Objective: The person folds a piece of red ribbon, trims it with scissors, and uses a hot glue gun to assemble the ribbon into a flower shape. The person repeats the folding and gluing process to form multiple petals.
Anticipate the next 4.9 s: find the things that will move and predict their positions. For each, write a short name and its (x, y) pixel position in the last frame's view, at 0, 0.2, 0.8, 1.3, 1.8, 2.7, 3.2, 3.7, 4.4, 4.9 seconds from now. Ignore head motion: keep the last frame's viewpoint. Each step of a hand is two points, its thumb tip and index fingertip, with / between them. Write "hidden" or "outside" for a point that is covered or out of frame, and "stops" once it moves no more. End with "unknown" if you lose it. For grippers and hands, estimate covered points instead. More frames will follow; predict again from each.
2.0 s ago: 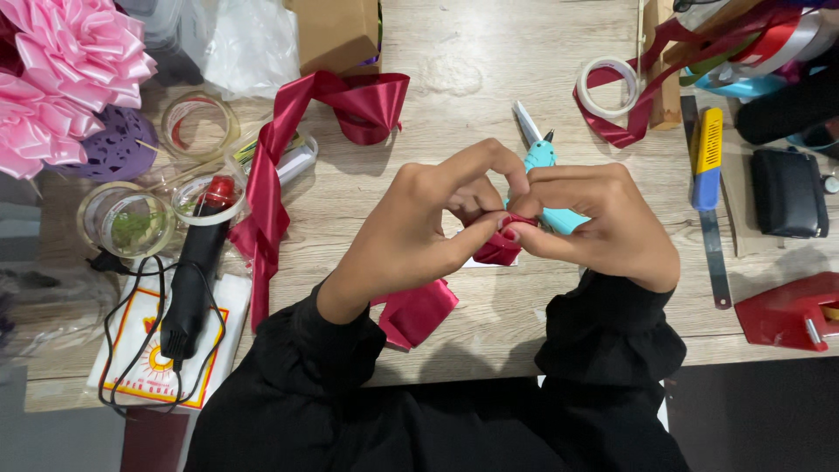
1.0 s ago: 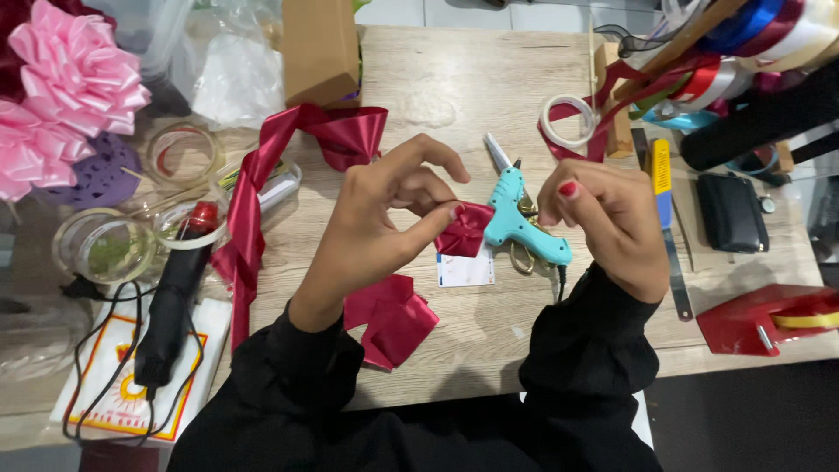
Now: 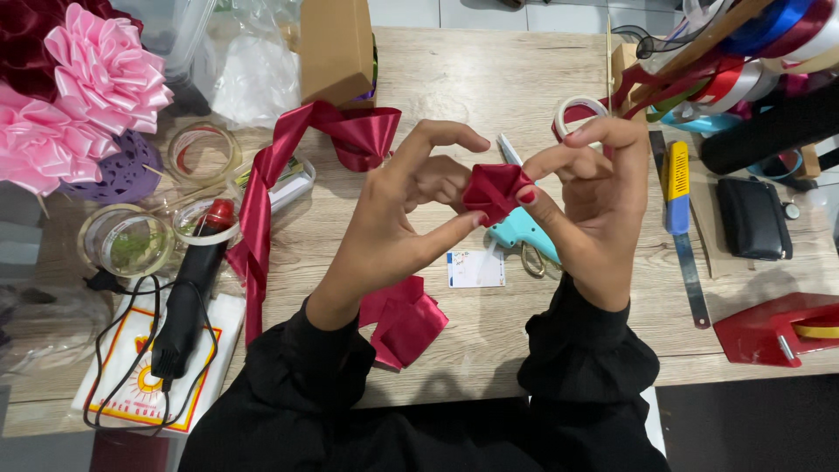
folded red ribbon petal: (496, 191) (495, 193) (499, 192) (494, 198) (500, 186) (491, 184) (491, 185) (517, 174) (596, 167) (585, 183)
left hand: (494, 216)/(480, 151) (491, 211)/(482, 151) (489, 203)/(475, 134) (480, 201)/(463, 138) (479, 198)/(467, 127) (472, 197)/(455, 125) (475, 200)/(453, 133) (465, 176)/(450, 126) (473, 183)/(480, 187) (514, 225)/(506, 234)
right hand: (517, 181)/(574, 146) (512, 190)/(577, 147) (511, 189)/(576, 159) (502, 197)/(578, 129) (514, 194)/(571, 134) (503, 196)/(559, 148) (512, 196)/(581, 140) (538, 182)/(623, 130) (617, 184)/(672, 149) (600, 204)/(651, 173)

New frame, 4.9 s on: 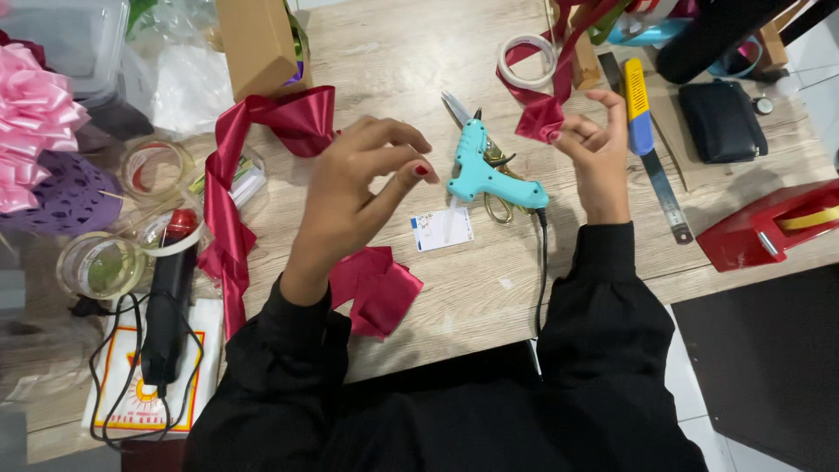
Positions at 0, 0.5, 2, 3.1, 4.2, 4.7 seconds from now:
folded red ribbon petal: (540, 121) (487, 160) (558, 208) stops
flat red ribbon piece: hidden hidden (353, 275) (386, 244) (386, 236) (398, 221)
left hand: (428, 160)/(428, 174) (469, 167)/(472, 150) (361, 277)/(363, 251) (381, 253)/(383, 243) (377, 230)/(374, 225) (375, 221)/(375, 225)
right hand: (551, 135)/(595, 92) (499, 168)/(535, 111) (428, 220)/(407, 200) (402, 247)/(404, 226) (402, 228)/(397, 216) (424, 205)/(417, 193)

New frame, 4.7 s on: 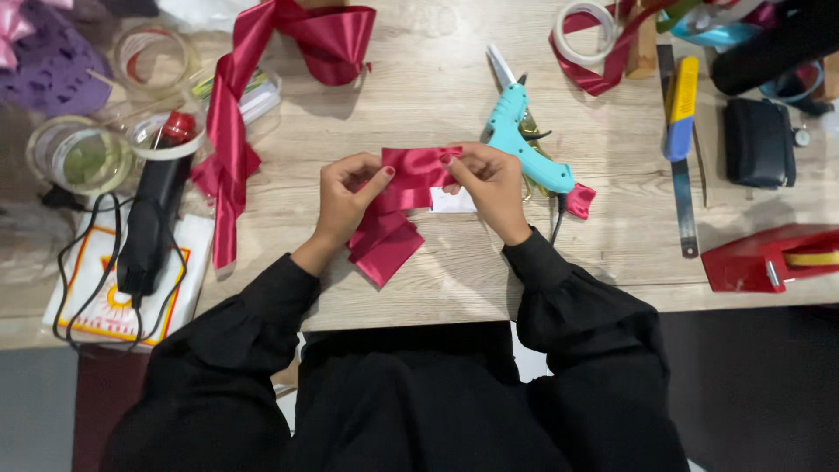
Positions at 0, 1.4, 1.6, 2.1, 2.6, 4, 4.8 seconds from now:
flat red ribbon piece: (418, 174) (402, 189) (404, 197) (412, 163) (419, 171) (394, 142) (406, 112)
turquoise hot glue gun: (513, 140) (513, 140) (513, 140) (513, 140) (513, 140) (513, 140) (555, 90)
left hand: (395, 169)/(393, 173) (402, 188)/(399, 156) (408, 199)/(411, 175) (411, 173)/(417, 146) (414, 163)/(430, 133) (399, 146)/(404, 120) (413, 122)/(403, 72)
right hand: (449, 164)/(445, 149) (414, 210)/(428, 203) (419, 202)/(431, 205) (426, 176)/(456, 181) (434, 177)/(458, 186) (513, 168)/(547, 129) (569, 129)/(523, 107)

